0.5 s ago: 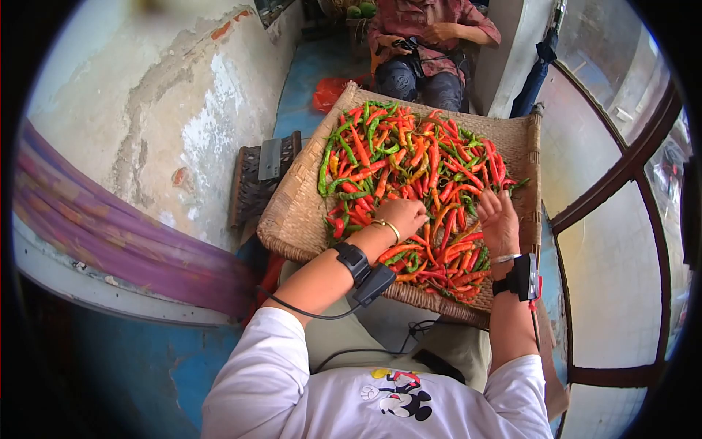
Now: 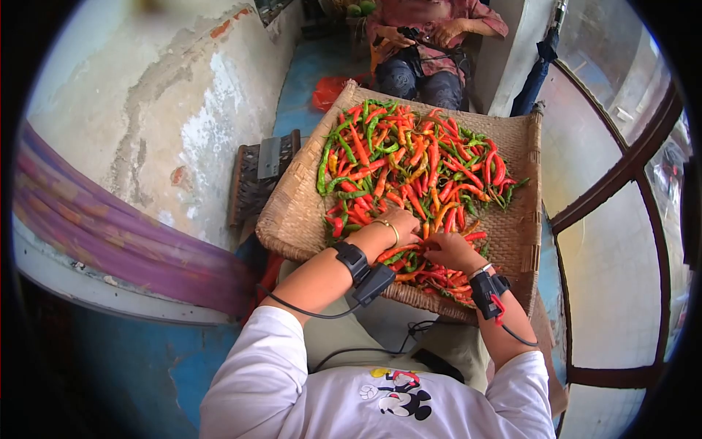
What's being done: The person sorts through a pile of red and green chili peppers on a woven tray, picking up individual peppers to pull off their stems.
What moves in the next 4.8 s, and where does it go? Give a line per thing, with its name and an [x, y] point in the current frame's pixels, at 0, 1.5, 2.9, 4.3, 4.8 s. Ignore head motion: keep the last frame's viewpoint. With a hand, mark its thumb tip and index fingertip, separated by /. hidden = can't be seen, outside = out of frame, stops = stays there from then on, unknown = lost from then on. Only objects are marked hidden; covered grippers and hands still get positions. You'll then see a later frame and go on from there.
long orange chili pepper: [442, 214] [441, 217] [447, 212] [494, 184] [494, 184]
left hand: [415, 241]/[413, 232] [420, 235]/[420, 229] [433, 234]/[427, 224] [425, 231]/[422, 229] [427, 206]/[423, 209]
right hand: [426, 257]/[427, 248] [420, 269]/[426, 262] [449, 211]/[441, 217] [443, 238]/[441, 229] [436, 228]/[439, 226]

